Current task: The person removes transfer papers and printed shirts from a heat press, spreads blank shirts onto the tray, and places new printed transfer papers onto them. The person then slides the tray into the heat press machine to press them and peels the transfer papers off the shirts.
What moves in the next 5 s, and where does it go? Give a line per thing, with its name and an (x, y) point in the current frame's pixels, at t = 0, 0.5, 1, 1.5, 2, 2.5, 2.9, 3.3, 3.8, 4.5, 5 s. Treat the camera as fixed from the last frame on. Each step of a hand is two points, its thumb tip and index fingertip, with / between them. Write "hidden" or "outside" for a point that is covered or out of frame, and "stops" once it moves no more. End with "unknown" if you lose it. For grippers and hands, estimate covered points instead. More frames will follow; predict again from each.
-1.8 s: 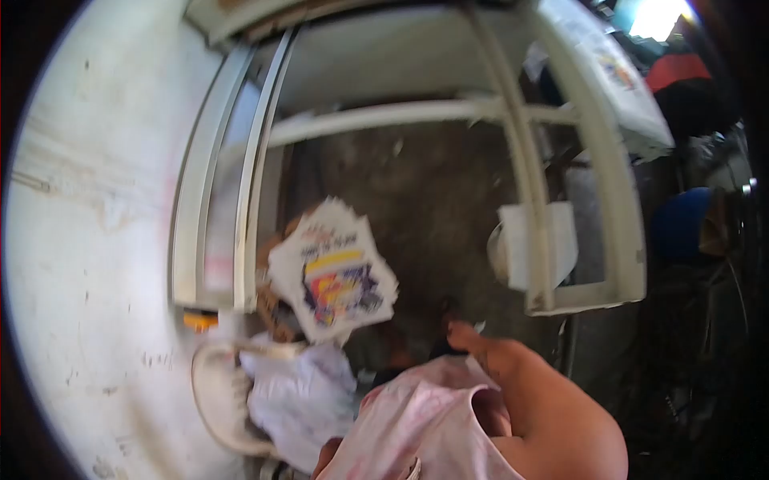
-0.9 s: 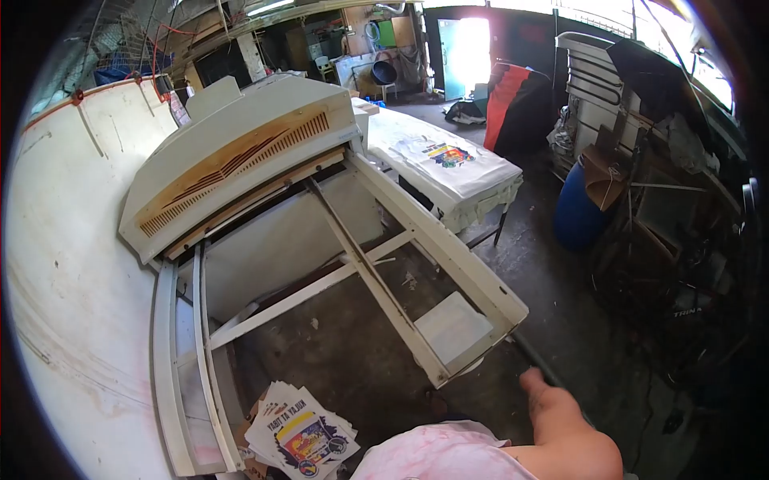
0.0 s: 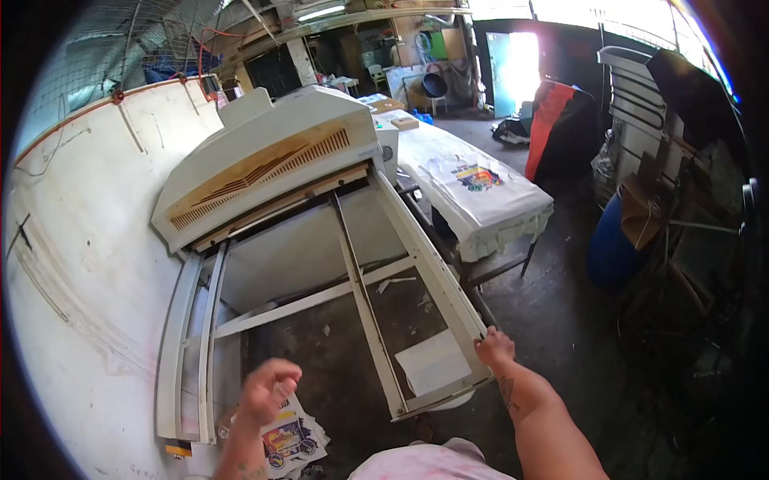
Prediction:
left hand: (296, 384)/(300, 374) outside/(567, 449) (468, 432)/(490, 396) (433, 426)/(426, 402) stops

